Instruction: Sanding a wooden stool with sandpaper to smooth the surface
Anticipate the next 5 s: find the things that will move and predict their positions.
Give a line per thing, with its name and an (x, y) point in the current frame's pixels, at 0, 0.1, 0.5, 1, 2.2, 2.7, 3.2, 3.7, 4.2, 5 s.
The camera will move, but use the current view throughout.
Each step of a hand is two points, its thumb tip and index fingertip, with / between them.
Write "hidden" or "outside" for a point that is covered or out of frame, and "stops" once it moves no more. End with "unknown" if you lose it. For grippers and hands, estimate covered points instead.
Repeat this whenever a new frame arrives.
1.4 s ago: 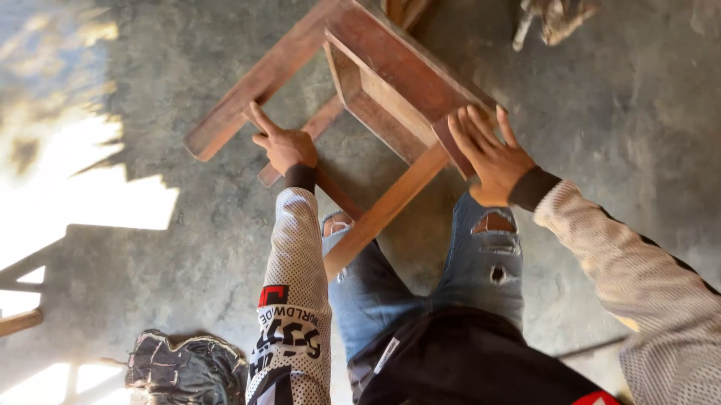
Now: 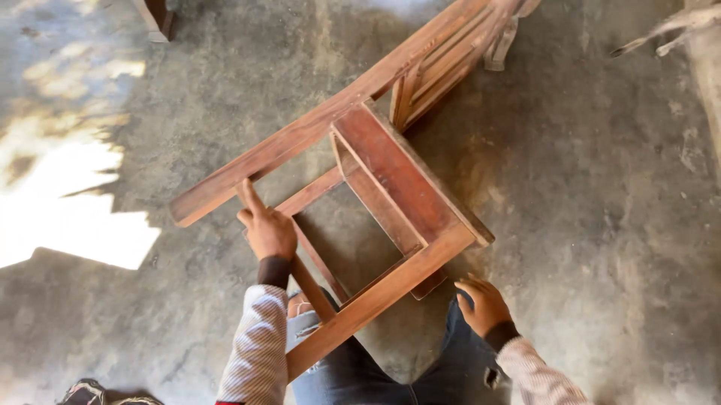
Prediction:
wooden chair: (360, 186) (362, 193) (361, 186) (358, 195) (356, 227) (346, 228) (349, 225) (346, 219) (349, 217) (355, 217)
reddish-brown sandpaper: (429, 285) (429, 285) (429, 285) (403, 310) outside (347, 383) (417, 324) (388, 352) outside (403, 337)
left hand: (273, 216)/(245, 181) (275, 215)/(246, 180) (282, 207)/(254, 174) (283, 205)/(260, 173) (296, 230)/(258, 206) (247, 320)/(289, 317) (254, 324)/(277, 328) (246, 326)/(263, 348) (254, 320)/(261, 352) (252, 327)/(262, 356)
right hand: (459, 295)/(457, 281) (442, 290)/(450, 273) (428, 313)/(427, 308) (405, 305)/(426, 292) (393, 350)/(362, 325) (410, 312)/(366, 288) (432, 276)/(404, 249) (405, 287)/(382, 264) (373, 326)/(331, 311) (426, 295)/(398, 267)

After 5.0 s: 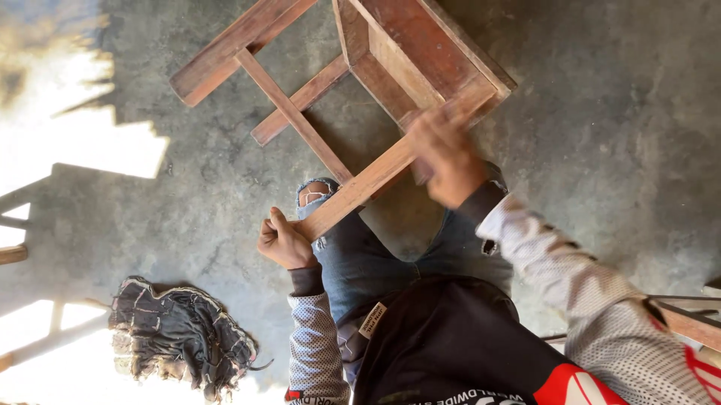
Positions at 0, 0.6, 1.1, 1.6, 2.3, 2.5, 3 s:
wooden chair: (360, 90) (356, 93) (349, 94) (338, 100) (358, 89) (359, 78) (352, 74)
reddish-brown sandpaper: (426, 146) (328, 242) (318, 236) (364, 210) (434, 90) (402, 40) (360, 14)
left hand: (271, 211)/(285, 235) (268, 214)/(286, 230) (273, 214)/(290, 230) (269, 216)/(295, 234) (262, 69)/(251, 84) (252, 67)/(249, 85) (238, 67)/(234, 83)
right hand: (439, 165)/(410, 133) (356, 242)/(308, 224) (348, 237)/(299, 220) (386, 210)/(343, 186) (420, 122)/(414, 73) (388, 70)/(379, 21) (353, 41)/outside

